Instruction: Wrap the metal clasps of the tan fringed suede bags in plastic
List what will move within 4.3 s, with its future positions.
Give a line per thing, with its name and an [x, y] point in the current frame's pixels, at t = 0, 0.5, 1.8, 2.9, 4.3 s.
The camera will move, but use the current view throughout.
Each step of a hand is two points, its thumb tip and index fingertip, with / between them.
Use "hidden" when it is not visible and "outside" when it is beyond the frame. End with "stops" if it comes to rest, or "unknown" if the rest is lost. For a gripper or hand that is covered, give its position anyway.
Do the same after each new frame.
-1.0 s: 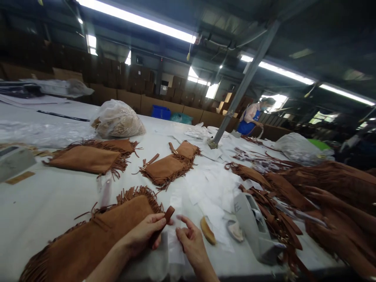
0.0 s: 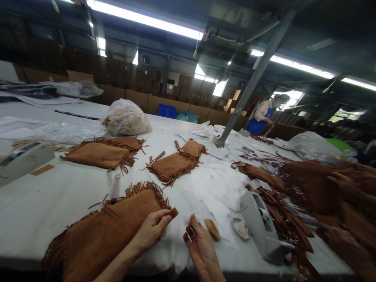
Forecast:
tan fringed suede bag: [109, 233] [108, 233] [107, 228] [107, 225] [117, 219]
long translucent plastic wrap: [182, 229] [190, 220] [183, 199] [179, 196] [187, 204]
left hand: [173, 215]/[175, 218] [178, 222]/[179, 231] [173, 215]/[172, 220] [168, 212]/[166, 219] [173, 213]/[171, 220]

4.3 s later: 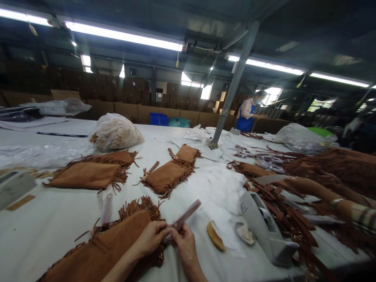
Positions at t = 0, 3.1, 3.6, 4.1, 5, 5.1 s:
tan fringed suede bag: [107, 248] [120, 236] [91, 265] [94, 257] [101, 251] [101, 252]
long translucent plastic wrap: [184, 216] [178, 224] [178, 219] [178, 215] [177, 208] [175, 208]
left hand: [171, 229]/[170, 237] [168, 233]/[166, 235] [164, 230]/[168, 234] [162, 229]/[166, 233] [166, 224]/[166, 231] [166, 225]/[165, 231]
right hand: [171, 228]/[173, 227] [301, 267]/[296, 274] [210, 245]/[209, 252] [168, 222]/[170, 237] [166, 224]/[167, 230] [164, 226]/[165, 229]

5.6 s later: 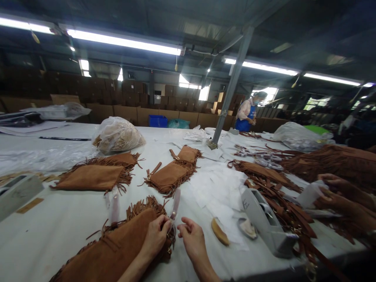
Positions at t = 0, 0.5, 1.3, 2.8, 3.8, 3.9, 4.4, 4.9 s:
tan fringed suede bag: [116, 249] [119, 247] [117, 246] [115, 245] [115, 243] [116, 243] [109, 248] [112, 248]
long translucent plastic wrap: [175, 206] [181, 205] [181, 208] [180, 207] [176, 202] [175, 202] [157, 199] [168, 200]
left hand: [171, 221]/[171, 227] [172, 223]/[171, 231] [173, 225]/[169, 215] [171, 221]/[170, 216] [171, 221]/[171, 228] [172, 224]/[172, 230] [159, 208]/[160, 216] [169, 218]/[169, 222]
right hand: [181, 224]/[180, 217] [173, 223]/[172, 223] [172, 209]/[170, 211] [176, 213]/[171, 216] [172, 214]/[168, 217] [170, 213]/[167, 217] [154, 243]/[154, 235] [168, 256]/[163, 259]

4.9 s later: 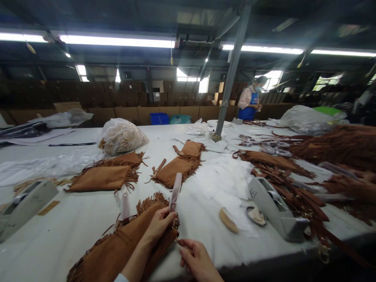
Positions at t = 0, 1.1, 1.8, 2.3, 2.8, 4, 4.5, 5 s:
tan fringed suede bag: [125, 241] [143, 230] [142, 227] [138, 232] [139, 231] [118, 253] [113, 255] [113, 253]
long translucent plastic wrap: [175, 193] [165, 198] stops
small translucent plastic wrap: hidden hidden [234, 217] [227, 208] hidden [206, 204] [184, 226] [182, 231]
left hand: [176, 211]/[177, 214] [181, 222]/[183, 226] [182, 221]/[185, 222] [181, 220]/[184, 219] [181, 220]/[185, 220] [185, 219]/[181, 222] [179, 218]/[179, 221] [180, 219]/[180, 221]
right hand: [178, 245]/[174, 249] [258, 223]/[257, 219] [235, 208]/[238, 214] [229, 205]/[228, 206] unknown

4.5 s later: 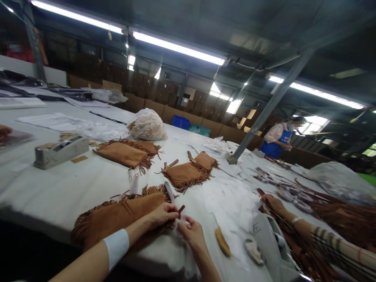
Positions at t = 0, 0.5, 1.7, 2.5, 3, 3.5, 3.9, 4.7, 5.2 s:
small translucent plastic wrap: [183, 224] [179, 228] [182, 230] [194, 209] [184, 211] [184, 215] [188, 214] [179, 208] [175, 208]
left hand: [182, 214]/[180, 217] [182, 216]/[180, 218] [182, 216]/[181, 219] [184, 216]/[181, 223] [183, 214]/[179, 223] [183, 213]/[179, 222] [172, 225]/[174, 222] [172, 220]/[173, 220] [171, 219]/[174, 216]
right hand: [177, 220]/[177, 216] [175, 225]/[178, 237] [180, 228]/[181, 239] [196, 203]/[194, 203] [187, 208]/[185, 205] [180, 212]/[179, 216] [185, 210]/[183, 213] [179, 208]/[176, 207] [173, 214]/[172, 211]

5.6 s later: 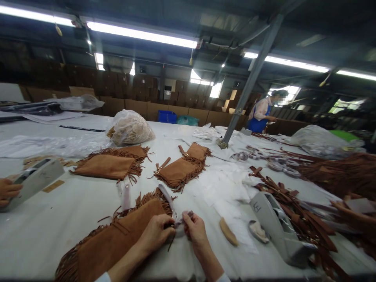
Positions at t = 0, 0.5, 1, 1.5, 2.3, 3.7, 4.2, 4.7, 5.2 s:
tan fringed suede bag: [115, 239] [122, 236] [128, 233] [136, 230] stops
small translucent plastic wrap: [182, 219] [184, 223] [184, 223] [182, 222] [186, 227] [186, 227] [188, 227] [187, 228] [181, 218]
left hand: [173, 228]/[176, 228] [176, 226]/[175, 230] [179, 225]/[179, 224] [179, 223]/[180, 216] [179, 227]/[181, 225] unknown
right hand: [184, 212]/[184, 219] [187, 216]/[187, 223] [186, 217]/[185, 220] [182, 223]/[181, 229] [186, 222]/[186, 228] [188, 227]/[185, 228] [188, 227]/[185, 226] [187, 228]/[184, 225] [198, 219]/[194, 222]

